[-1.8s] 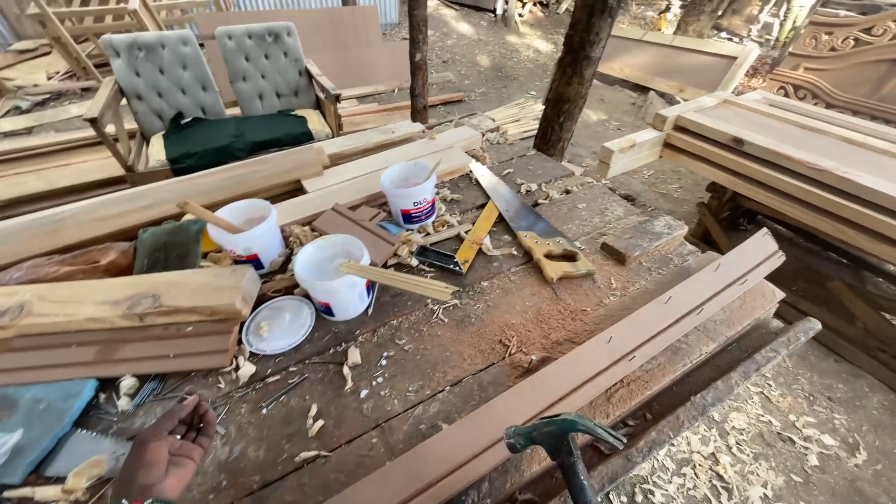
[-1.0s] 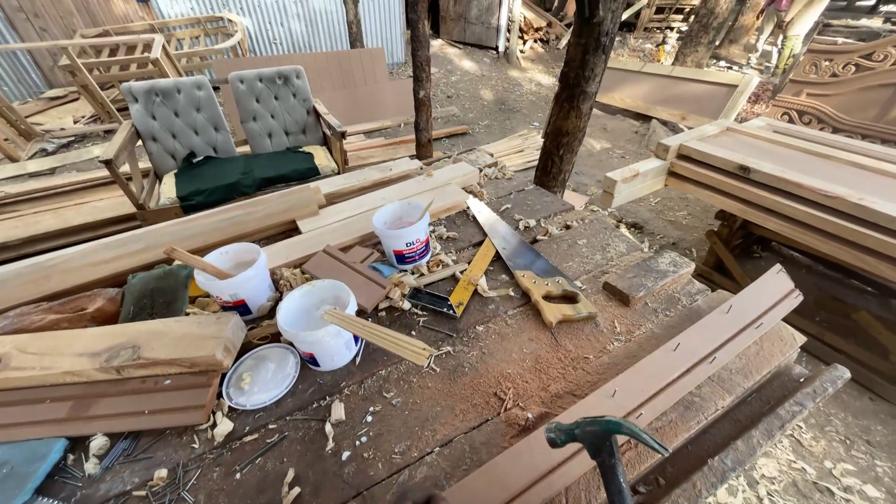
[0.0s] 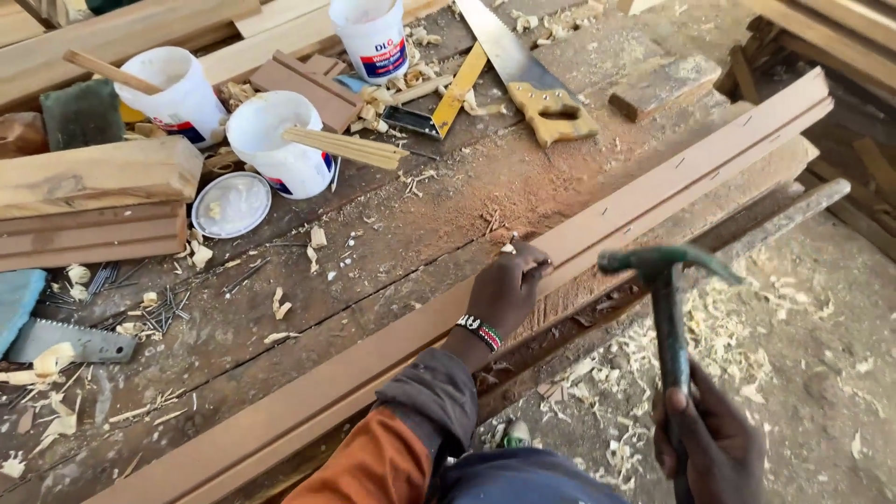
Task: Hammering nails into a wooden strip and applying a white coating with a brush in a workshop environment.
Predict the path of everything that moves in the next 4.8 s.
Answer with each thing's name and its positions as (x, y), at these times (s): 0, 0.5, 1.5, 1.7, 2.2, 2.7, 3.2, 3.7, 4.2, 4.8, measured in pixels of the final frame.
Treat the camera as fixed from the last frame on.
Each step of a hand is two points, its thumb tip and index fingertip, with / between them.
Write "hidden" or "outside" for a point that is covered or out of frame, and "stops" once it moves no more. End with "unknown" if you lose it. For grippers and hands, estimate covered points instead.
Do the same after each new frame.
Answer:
small steel nail: (547, 263) (552, 271) (553, 286) stops
small steel nail: hidden hidden hidden hidden hidden hidden hidden hidden (519, 234) (540, 242)
left hand: (542, 271)/(541, 271) (549, 276)/(552, 275) (518, 269)/(536, 259) (500, 264)/(507, 253) (538, 354)/(534, 339) (561, 374)/(545, 364) (565, 407)/(581, 399) (549, 386)/(573, 369) (527, 242)/(525, 240) (531, 248)/(540, 245)
right hand: (676, 400)/(679, 356) (664, 402)/(675, 355) (690, 381)/(699, 331) (689, 407)/(686, 395) (577, 393)/(584, 384) (555, 398)/(567, 411) (577, 392)/(590, 420) (591, 396)/(600, 418) (635, 379)/(630, 391) (646, 348)/(651, 305)

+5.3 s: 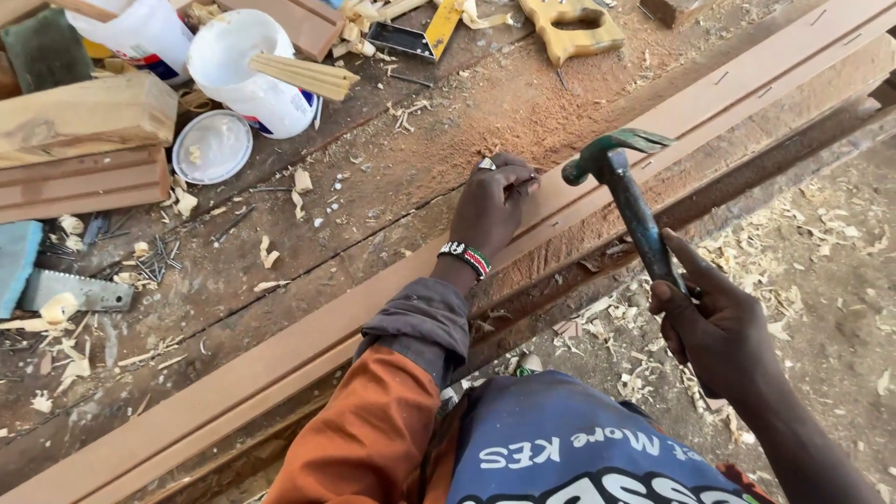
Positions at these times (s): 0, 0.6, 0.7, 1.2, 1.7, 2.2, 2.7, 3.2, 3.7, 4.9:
small steel nail: (538, 174) (540, 180) (541, 181) (542, 199) stops
left hand: (529, 185)/(531, 176) (516, 196)/(535, 182) (528, 198)/(535, 182) (497, 173)/(514, 170) (475, 158)/(468, 155) (337, 278)/(336, 277) (161, 260)/(144, 261) (172, 254)/(169, 259) (206, 229)/(198, 238) (439, 273)/(440, 264)
right hand: (658, 290)/(668, 235) (663, 292)/(663, 234) (670, 289)/(666, 229) (704, 259)/(700, 192) (665, 280)/(668, 224) (589, 368)/(585, 320) (584, 380)/(583, 324) (588, 405)/(592, 348) (594, 414)/(600, 358) (611, 386)/(619, 331)

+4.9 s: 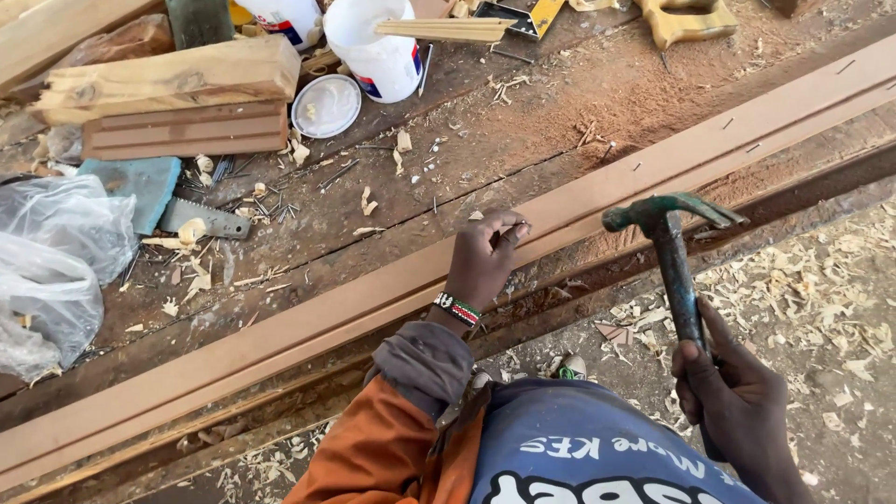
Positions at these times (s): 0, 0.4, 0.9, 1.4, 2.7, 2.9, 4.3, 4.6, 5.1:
small steel nail: (519, 228) (539, 239) (536, 250) hidden (538, 249) stops
small steel nail: hidden hidden hidden hidden (506, 232) (496, 212) (513, 220) stops
left hand: (526, 228)/(525, 223) (533, 244)/(540, 238) (523, 256)/(540, 235) (458, 220)/(473, 214) (502, 238)/(502, 222) (487, 223)/(496, 211) (461, 209)/(470, 186) (461, 206)/(461, 186) (380, 203)/(390, 203)
right hand: (689, 349)/(700, 301) (691, 345)/(700, 290) (655, 366)/(654, 309) (665, 355)/(666, 317) (648, 333)/(653, 288) (652, 329)/(657, 285) (706, 261)/(702, 192) (648, 277)/(638, 240) (637, 303)/(644, 267)

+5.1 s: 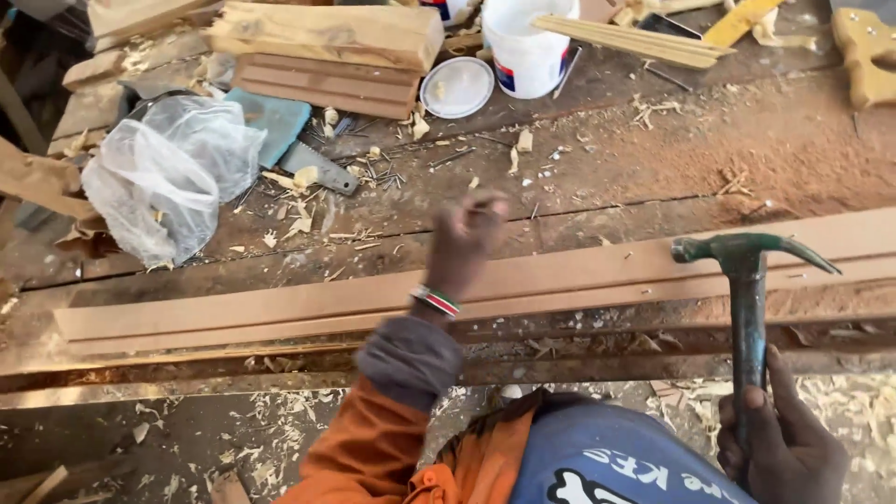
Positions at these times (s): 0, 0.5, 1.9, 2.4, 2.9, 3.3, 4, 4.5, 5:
small steel nail: hidden hidden hidden hidden (570, 258) (587, 274) (589, 283) stops
left hand: (498, 202)/(504, 203) (408, 179)/(401, 195) (382, 267)/(388, 260) (475, 247)/(482, 232) (564, 260)/(575, 249) (576, 277)/(582, 270) (570, 287)/(587, 275) (536, 246)/(554, 237) (495, 211)/(497, 211)
right hand: (751, 389)/(768, 351) (753, 392)/(769, 350) (759, 405)/(775, 359) (799, 403)/(826, 341) (770, 417)/(789, 353) (769, 409)/(794, 343) (727, 428)/(734, 369) (791, 424)/(818, 356) (720, 417)/(728, 367)

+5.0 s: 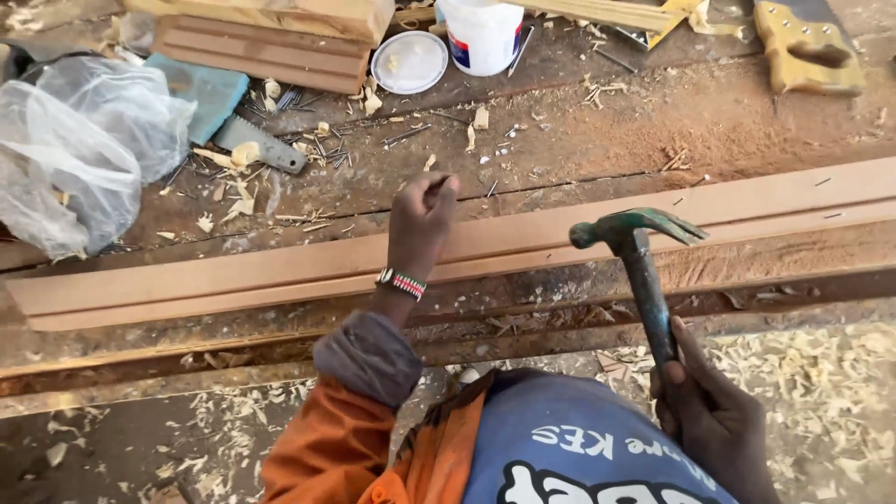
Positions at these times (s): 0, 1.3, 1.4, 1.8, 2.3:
small steel nail: (491, 189) hidden hidden (518, 200) (527, 214)
left hand: (457, 182)/(458, 184) (499, 198)/(481, 192) (509, 197)/(487, 194) (520, 204)/(529, 198) (536, 213)/(538, 215)

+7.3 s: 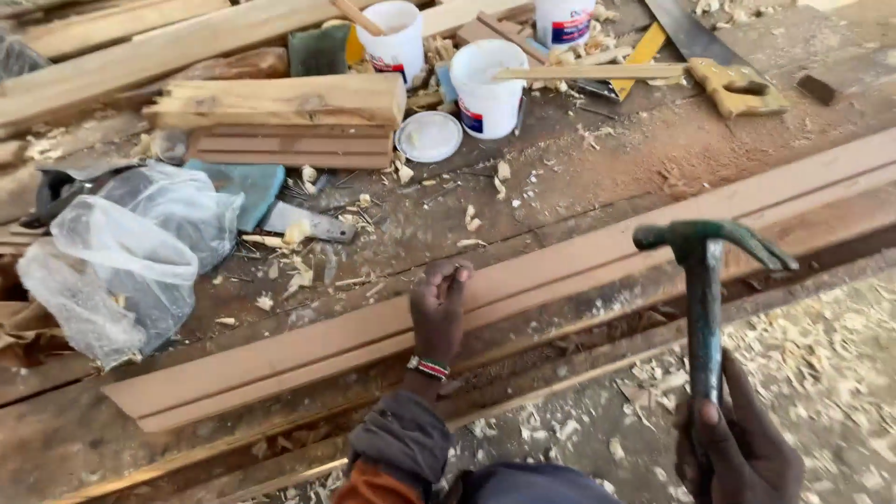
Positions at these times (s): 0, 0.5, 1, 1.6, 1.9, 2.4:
small steel nail: hidden hidden (523, 264) (546, 281) (543, 282) (540, 289)
left hand: (462, 268)/(467, 267) (525, 256)/(529, 256) (535, 265)/(532, 266) (539, 290)/(536, 279) (542, 291)/(541, 280) (530, 279)/(543, 276)

